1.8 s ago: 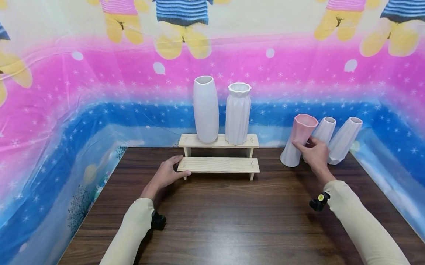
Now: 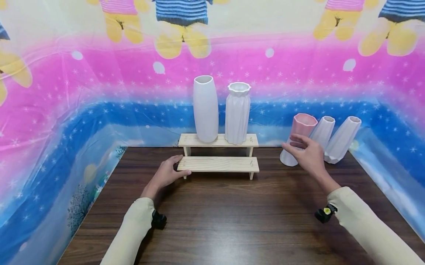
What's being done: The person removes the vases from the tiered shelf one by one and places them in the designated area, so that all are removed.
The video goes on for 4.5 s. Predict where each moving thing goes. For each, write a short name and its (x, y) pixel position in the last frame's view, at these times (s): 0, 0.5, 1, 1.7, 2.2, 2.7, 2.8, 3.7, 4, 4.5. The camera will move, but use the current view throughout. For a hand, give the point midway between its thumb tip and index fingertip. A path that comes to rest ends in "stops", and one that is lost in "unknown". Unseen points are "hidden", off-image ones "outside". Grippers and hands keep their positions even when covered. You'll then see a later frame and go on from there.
right hand: (278, 139) (268, 131) (254, 123) (241, 119) (234, 117) (231, 117) (231, 117) (232, 118) (233, 118) (237, 120)

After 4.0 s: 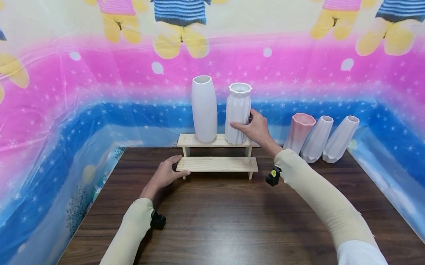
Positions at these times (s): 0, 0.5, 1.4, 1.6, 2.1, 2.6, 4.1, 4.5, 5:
ribbed white vase with flared rim: (238, 114) (242, 115) (258, 120) (261, 122) (272, 128) (285, 134) (333, 148) (341, 151) (344, 154)
right hand: (232, 118) (235, 120) (250, 125) (253, 126) (264, 133) (275, 139) (320, 152) (326, 154) (330, 157)

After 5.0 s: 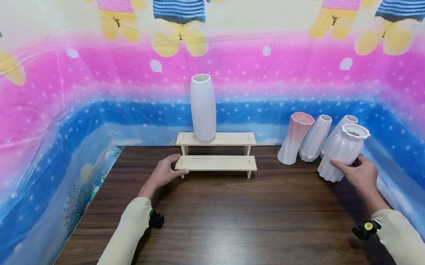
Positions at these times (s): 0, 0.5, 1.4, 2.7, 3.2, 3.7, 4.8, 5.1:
right hand: (328, 156) (327, 157) (332, 156) (318, 152) (295, 144) (272, 133) (229, 117) (221, 113)

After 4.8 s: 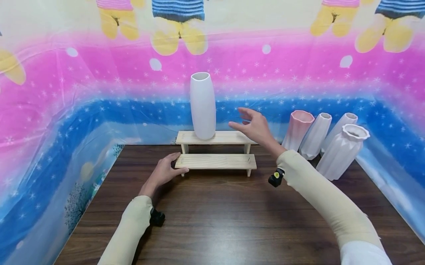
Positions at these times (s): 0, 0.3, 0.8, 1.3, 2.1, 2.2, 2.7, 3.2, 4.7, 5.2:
tall smooth white vase: (203, 106) (203, 106) (203, 106) (203, 106) (203, 106) (203, 107) (207, 105) (219, 106) (261, 121) (275, 129)
right hand: (228, 116) (221, 112) (208, 106) (200, 106) (200, 106) (200, 106) (204, 105) (215, 106) (256, 120) (269, 127)

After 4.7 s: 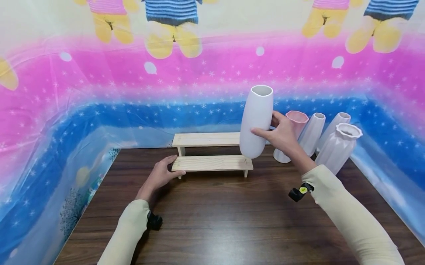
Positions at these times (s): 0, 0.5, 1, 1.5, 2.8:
tall smooth white vase: (256, 122) (270, 130) (281, 136) (289, 143) (302, 151)
right hand: (251, 121) (264, 128) (275, 135) (281, 142) (295, 148)

